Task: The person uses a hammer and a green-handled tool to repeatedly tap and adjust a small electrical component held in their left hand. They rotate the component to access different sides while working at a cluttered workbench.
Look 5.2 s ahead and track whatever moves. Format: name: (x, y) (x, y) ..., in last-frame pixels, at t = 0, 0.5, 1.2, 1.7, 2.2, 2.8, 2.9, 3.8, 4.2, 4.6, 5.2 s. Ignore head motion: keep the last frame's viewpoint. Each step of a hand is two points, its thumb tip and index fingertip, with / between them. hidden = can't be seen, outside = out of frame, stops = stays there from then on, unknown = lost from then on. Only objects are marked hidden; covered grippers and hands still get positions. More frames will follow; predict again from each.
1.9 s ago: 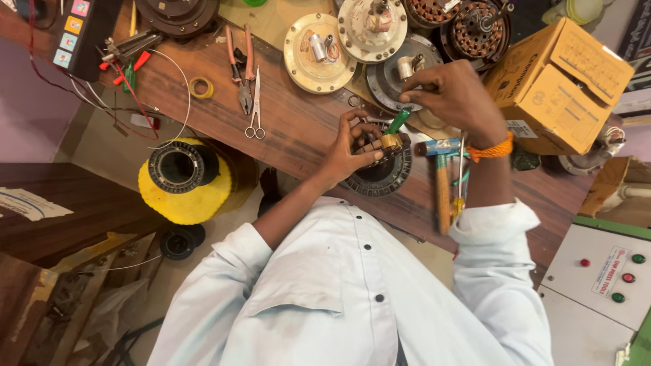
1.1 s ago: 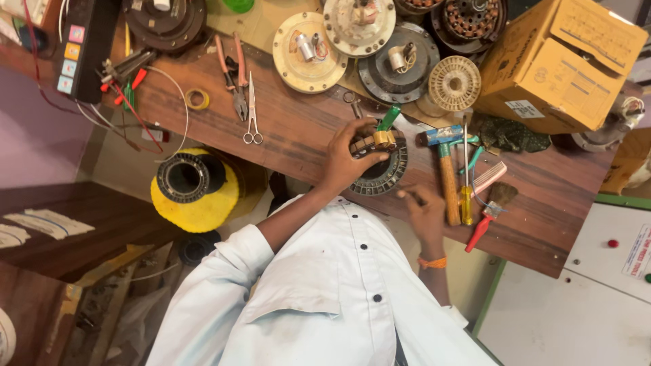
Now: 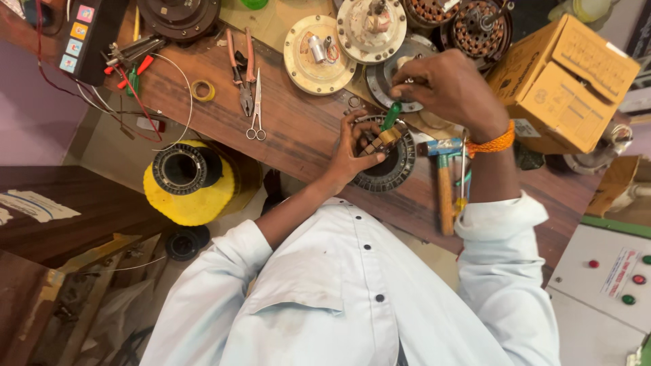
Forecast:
small motor stator with green insert: (380, 141) (377, 143) (373, 141) (382, 139) (383, 142) (392, 146) (391, 147) (382, 149) (374, 145) (371, 138) (358, 139)
left hand: (382, 157)/(364, 112) (375, 152)/(367, 126) (375, 148)/(369, 134) (383, 153)/(362, 110) (385, 165)/(380, 124) (390, 158)/(384, 143) (389, 158)/(383, 141) (390, 161)/(376, 140) (379, 152)/(371, 133) (381, 148)/(371, 110) (365, 148)/(351, 110)
right hand: (396, 91)/(396, 86) (410, 177)/(416, 175) (407, 127)/(410, 120) (359, 99)/(364, 97) (363, 97)/(360, 87) (392, 109)/(397, 106) (390, 103)/(395, 96) (408, 199)/(406, 199) (408, 197)/(407, 193) (381, 198)/(380, 193) (401, 180)/(401, 171)

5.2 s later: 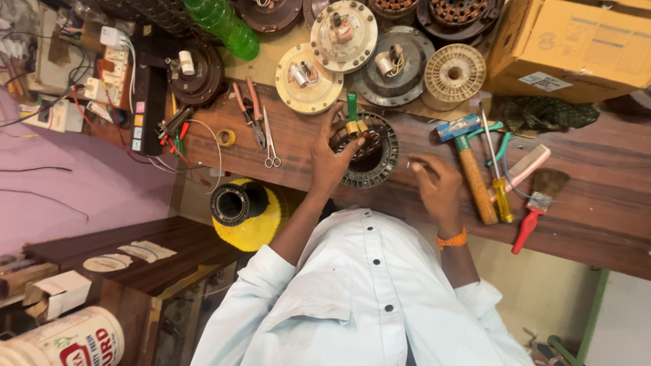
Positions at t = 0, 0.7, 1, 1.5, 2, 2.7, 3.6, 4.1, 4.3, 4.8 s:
small motor stator with green insert: (353, 133) (360, 136) (364, 135) (374, 135) (379, 134) (374, 137) (375, 147) (372, 139) (376, 141) (383, 143)
left hand: (362, 141)/(339, 107) (365, 142)/(355, 126) (370, 140)/(358, 124) (363, 138)/(349, 112) (371, 135)/(348, 105) (365, 139)/(365, 118) (382, 155)/(364, 126) (377, 147)/(367, 134) (382, 149)/(371, 129) (380, 155)/(353, 117)
right hand: (411, 163)/(411, 153) (402, 147)/(399, 151) (383, 107)/(383, 103) (352, 83)/(356, 84) (374, 110)/(381, 98) (396, 165)/(394, 164) (419, 184)/(410, 176) (402, 103)/(402, 100) (375, 100)/(372, 95) (364, 94)/(364, 92)

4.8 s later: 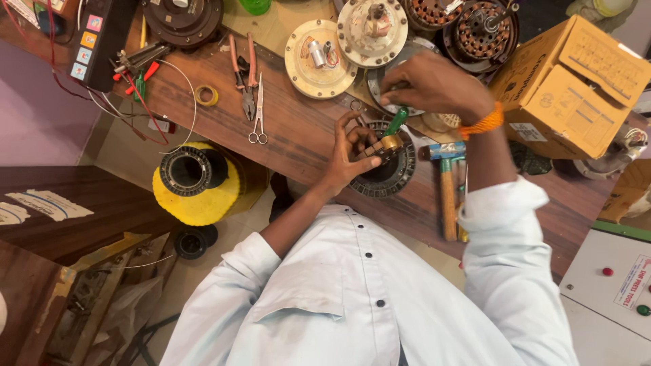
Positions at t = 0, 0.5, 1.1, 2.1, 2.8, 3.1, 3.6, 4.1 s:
left hand: (377, 159)/(357, 113) (375, 148)/(376, 132) (377, 149)/(367, 140) (377, 147)/(361, 103) (375, 146)/(374, 127) (384, 153)/(376, 135) (382, 157)/(371, 129) (380, 156)/(365, 114)
right hand: (385, 96)/(384, 94) (406, 193)/(406, 188) (429, 140)/(429, 138) (411, 99)/(415, 93) (399, 189)/(401, 190) (410, 182)/(406, 179) (385, 113)/(386, 108) (402, 104)/(409, 96)

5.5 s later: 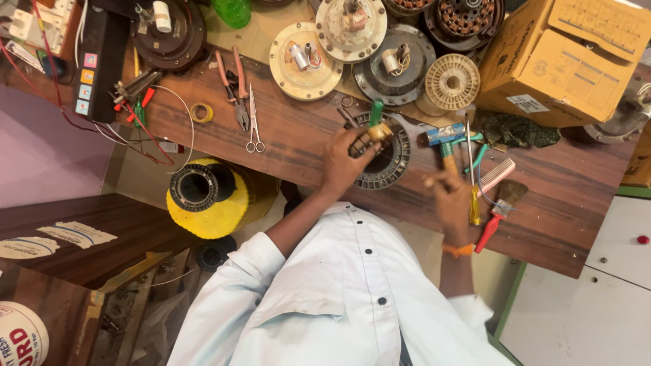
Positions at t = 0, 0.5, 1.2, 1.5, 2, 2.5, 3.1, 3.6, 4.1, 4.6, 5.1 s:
left hand: (378, 147)/(369, 129) (375, 150)/(370, 130) (376, 148)/(358, 114) (375, 149)/(356, 107) (388, 160)/(370, 121) (376, 155)/(370, 134) (375, 153)/(359, 115) (375, 147)/(368, 112) (371, 142)/(368, 123) (378, 141)/(370, 126) (375, 152)/(357, 111)
right hand: (429, 182)/(426, 183) (389, 87)/(389, 88) (371, 71)/(374, 68) (405, 120)/(413, 119) (395, 190)/(399, 192) (419, 133)/(419, 130) (363, 90)/(362, 87) (404, 120)/(408, 123) (401, 182)/(402, 182) (440, 129)/(442, 126) (366, 90)/(366, 86)

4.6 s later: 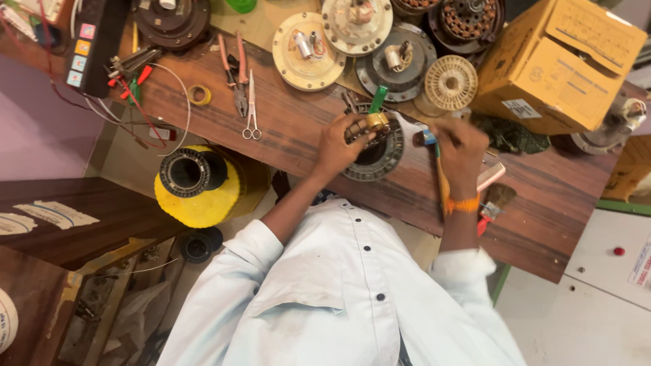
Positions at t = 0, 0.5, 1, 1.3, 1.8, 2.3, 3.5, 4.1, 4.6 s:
small motor stator with green insert: (368, 127) (373, 133) (377, 135) (378, 135) (376, 134) (375, 134) (379, 135) (382, 137) (371, 136)
left hand: (374, 136)/(367, 120) (370, 146)/(356, 104) (368, 138)/(355, 101) (370, 139)/(358, 93) (369, 137)/(351, 85) (372, 140)/(372, 103) (371, 148)/(357, 109) (370, 141)/(364, 107) (374, 144)/(365, 130)
right hand: (435, 128)/(437, 124) (365, 84)/(366, 80) (395, 93)/(393, 90) (395, 147)/(392, 142) (400, 143)/(399, 144) (403, 164)/(400, 168) (371, 92)/(370, 88) (430, 163)/(427, 162) (417, 168)/(416, 168)

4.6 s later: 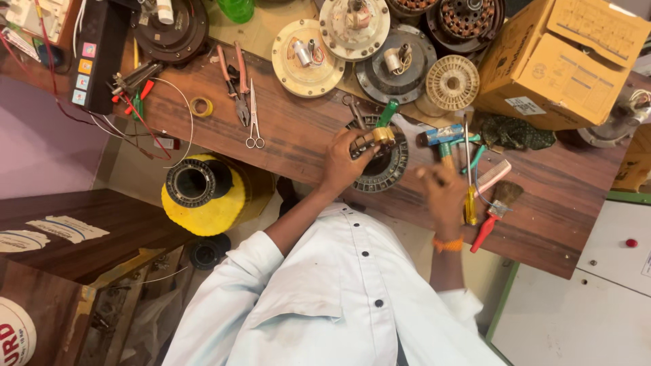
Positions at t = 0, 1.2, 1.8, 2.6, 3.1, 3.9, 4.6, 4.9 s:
small motor stator with green insert: (373, 140) (381, 135) (377, 139) (379, 135) (385, 135) (372, 135) stops
left hand: (377, 148)/(368, 134) (378, 143)/(370, 109) (379, 147)/(371, 118) (382, 143)/(370, 129) (381, 143)/(364, 100) (364, 134)/(367, 119) (373, 142)/(365, 129) (377, 141)/(364, 122)
right hand: (421, 170)/(420, 170) (416, 109)/(419, 113) (398, 180)/(394, 174) (381, 88)/(383, 82) (404, 79)/(410, 80) (394, 195)/(398, 195) (410, 98)/(410, 93) (369, 76)/(369, 71)

